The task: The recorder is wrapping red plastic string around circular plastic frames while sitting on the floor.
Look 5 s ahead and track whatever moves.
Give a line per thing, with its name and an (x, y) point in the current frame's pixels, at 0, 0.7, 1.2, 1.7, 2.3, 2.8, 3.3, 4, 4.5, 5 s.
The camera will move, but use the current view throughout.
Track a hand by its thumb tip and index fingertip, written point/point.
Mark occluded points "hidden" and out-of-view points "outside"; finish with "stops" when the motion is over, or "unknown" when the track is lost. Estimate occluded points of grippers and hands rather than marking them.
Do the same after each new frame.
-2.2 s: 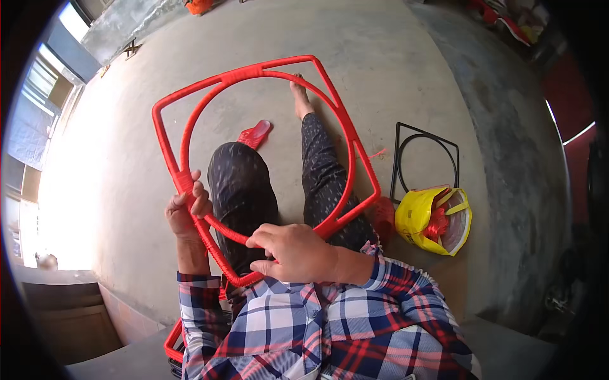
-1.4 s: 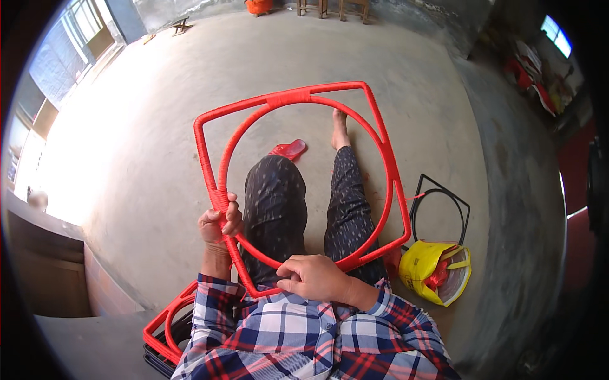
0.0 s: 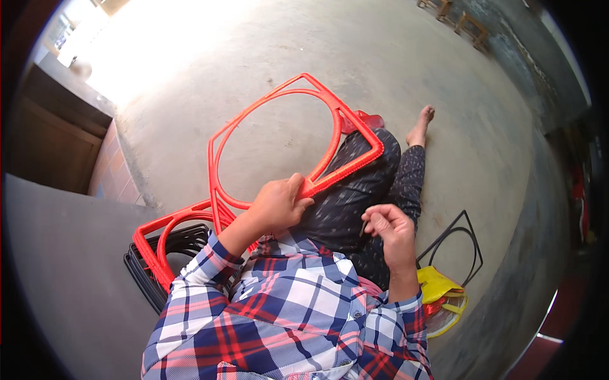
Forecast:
red string-wrapped square frame with inner ring: (284, 152) (356, 190) (364, 188) (371, 191) (359, 192) (356, 186) (362, 168) (381, 149) (389, 149) (404, 164)
left hand: (309, 203)/(298, 189) (326, 248)/(331, 233) (325, 253)/(332, 237) (368, 269)/(354, 242) (376, 278)/(386, 213) (378, 269)/(384, 208) (375, 279)/(392, 217) (370, 275)/(402, 232) (378, 270)/(404, 234) (346, 98)/(342, 79)
right hand: (375, 214)/(369, 212) (435, 198)/(416, 193) (436, 215)/(419, 213) (426, 223)/(414, 217) (407, 248)/(392, 259) (403, 258)/(385, 266) (420, 246)/(403, 243) (471, 197)/(456, 191) (476, 202)/(461, 200) (488, 225)/(475, 223)

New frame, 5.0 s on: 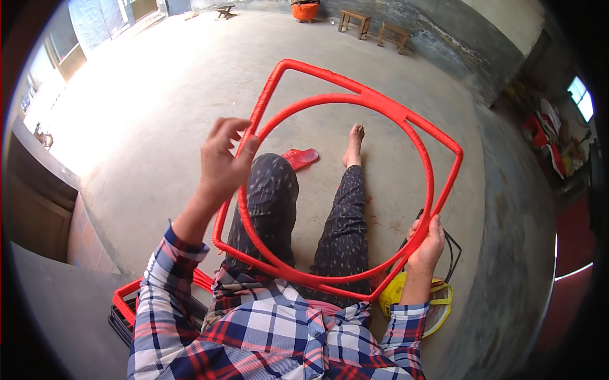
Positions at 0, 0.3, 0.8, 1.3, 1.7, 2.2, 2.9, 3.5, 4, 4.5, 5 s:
red string-wrapped square frame with inner ring: (336, 185) (345, 188) (335, 191) (326, 207) (319, 203) (295, 198) (296, 193) (294, 201) (294, 200) (291, 206) (289, 212)
left hand: (255, 141)/(249, 124) (237, 136)/(255, 144) (250, 135)/(260, 144) (238, 160)/(258, 167) (238, 160)/(251, 162) (218, 166)/(217, 163) (297, 274)/(287, 256) (311, 274)/(297, 262) (314, 262)/(303, 264) (309, 251)/(304, 262) (305, 269)/(302, 268)
right hand: (440, 215)/(426, 218) (446, 217)/(433, 218) (437, 212)/(425, 215) (421, 210)/(411, 214) (412, 209)/(404, 207) (382, 212)/(376, 206) (379, 211)/(374, 205) (374, 214)/(370, 210) (372, 216)/(367, 211) (370, 219)/(365, 214) (367, 221)/(362, 216)

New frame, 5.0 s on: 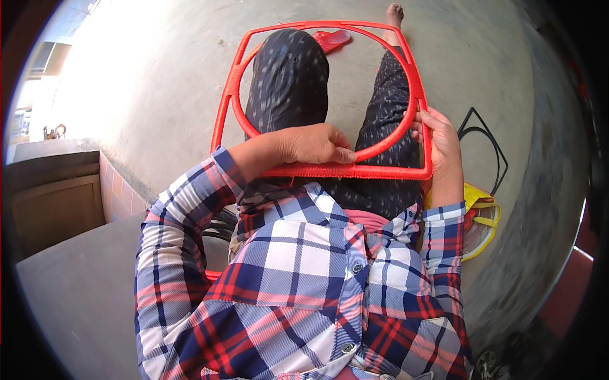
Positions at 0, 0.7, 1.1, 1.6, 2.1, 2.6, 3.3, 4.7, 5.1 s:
red string-wrapped square frame with inner ring: (324, 100) (315, 76) (213, 91) (181, 174) (212, 211) (203, 231) hidden hidden hidden
black square plastic frame with inner ring: (476, 159) (476, 159) (476, 159) (476, 159) (476, 159) (476, 159) (476, 159) (509, 159) (546, 145)
left hand: (347, 171)/(344, 168) (213, 89)/(223, 94) (127, 136)/(137, 140) (134, 206)/(141, 210) (171, 226)/(172, 233) (172, 261)/(175, 270) (208, 137)/(207, 140) (301, 44)/(302, 25) (303, 47)/(304, 28)
right hand: (422, 111)/(414, 105) (435, 95)/(424, 84) (412, 101)/(400, 97) (417, 118)/(408, 113) (418, 119)/(408, 114) (416, 124)/(407, 119) (414, 130)/(406, 128) (440, 169)/(441, 176) (466, 133)/(467, 143)

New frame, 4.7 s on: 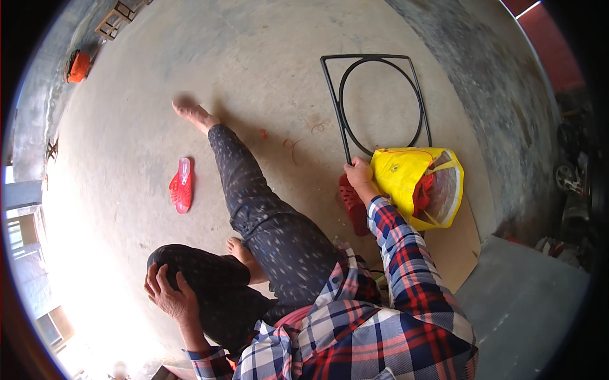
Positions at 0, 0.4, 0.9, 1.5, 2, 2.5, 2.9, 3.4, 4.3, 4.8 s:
black square plastic frame with inner ring: (381, 108) (384, 88) (323, 97) (221, 244) (224, 228) (222, 226) (207, 231) (173, 289) (169, 297) (176, 285)
scissors with red and cream handles: hidden hidden hidden hidden hidden hidden hidden hidden (447, 161) (323, 211)
left hand: (175, 275)/(163, 266) (178, 272)/(165, 264) (194, 263)/(177, 250) (193, 248)/(201, 245) (186, 249)/(192, 246) (182, 253)/(187, 251) (170, 258)/(177, 254) (179, 289)/(182, 285) (183, 282)/(187, 276) (187, 281)/(190, 275)
right hand: (344, 164)/(351, 165) (323, 137)/(333, 141) (283, 186)/(294, 184) (296, 232)/(297, 232) (369, 212)/(369, 216) (355, 210)/(355, 214) (355, 220)/(352, 222) (409, 165)/(412, 164) (453, 169)/(453, 167) (342, 205)/(337, 200)

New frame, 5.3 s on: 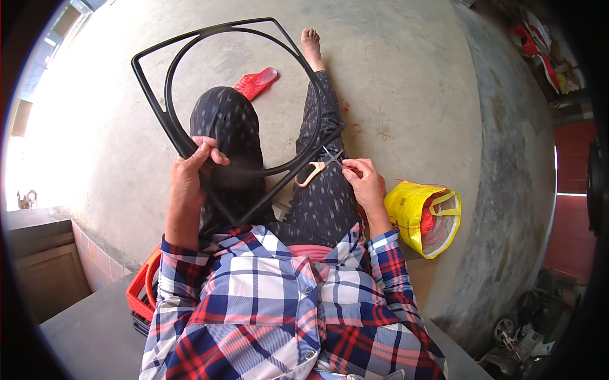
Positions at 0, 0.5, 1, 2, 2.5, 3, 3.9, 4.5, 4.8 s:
black square plastic frame with inner ring: (242, 107) (242, 108) (245, 109) (283, 109) (308, 134) (351, 127) (356, 123) (358, 92) (356, 106)
scissors with red and cream handles: (325, 165) (331, 165) (335, 166) (420, 173) (421, 158) (441, 163) (453, 198) (397, 197) (365, 191)
left hand: (206, 142)/(214, 141) (203, 144)/(211, 144) (193, 149)/(202, 147) (178, 152)/(189, 148) (196, 104)/(225, 103) (203, 187)/(262, 175) (262, 167)/(285, 172) (216, 101)/(235, 122) (220, 111)/(242, 131)
right hand: (343, 171)/(345, 163) (348, 173)/(355, 173) (354, 177)/(355, 173) (434, 165)/(407, 160) (441, 158)/(423, 168) (464, 163)/(445, 168) (478, 212)/(445, 220) (404, 234)/(364, 192) (338, 205)/(348, 196)

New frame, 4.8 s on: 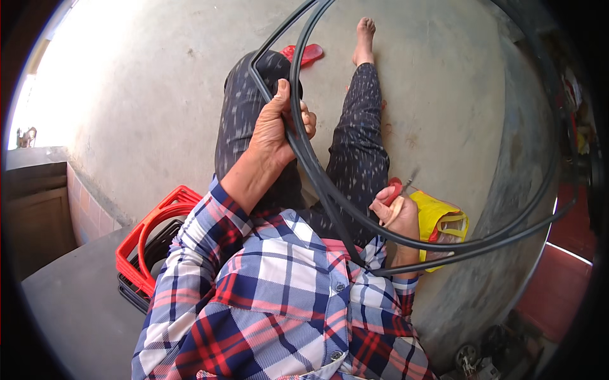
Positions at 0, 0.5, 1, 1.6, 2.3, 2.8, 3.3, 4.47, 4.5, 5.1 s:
black square plastic frame with inner ring: (419, 114) (420, 135) (414, 144) (414, 144) (413, 161) (415, 151) (412, 143) (411, 149) (412, 148) (422, 126)
scissors with red and cream handles: (399, 197) (352, 205) (347, 210) (345, 212) (335, 215) (336, 210) (340, 198) (339, 208) (341, 205) (332, 199)
left hand: (273, 78)/(295, 106) (274, 80)/(299, 115) (271, 83)/(296, 118) (272, 84)/(297, 118) (269, 84)/(293, 119) (271, 86)/(295, 122) (268, 86)/(291, 120) (268, 84)/(291, 118) (268, 84)/(291, 119) (277, 84)/(300, 115)
right hand: (370, 204)/(380, 197) (348, 216)/(357, 215) (351, 217)/(358, 215) (342, 220)/(347, 218) (328, 223)/(338, 225) (332, 214)/(343, 211) (325, 221)/(333, 221) (331, 218)/(338, 223) (332, 218)/(338, 222) (319, 209)/(333, 212)

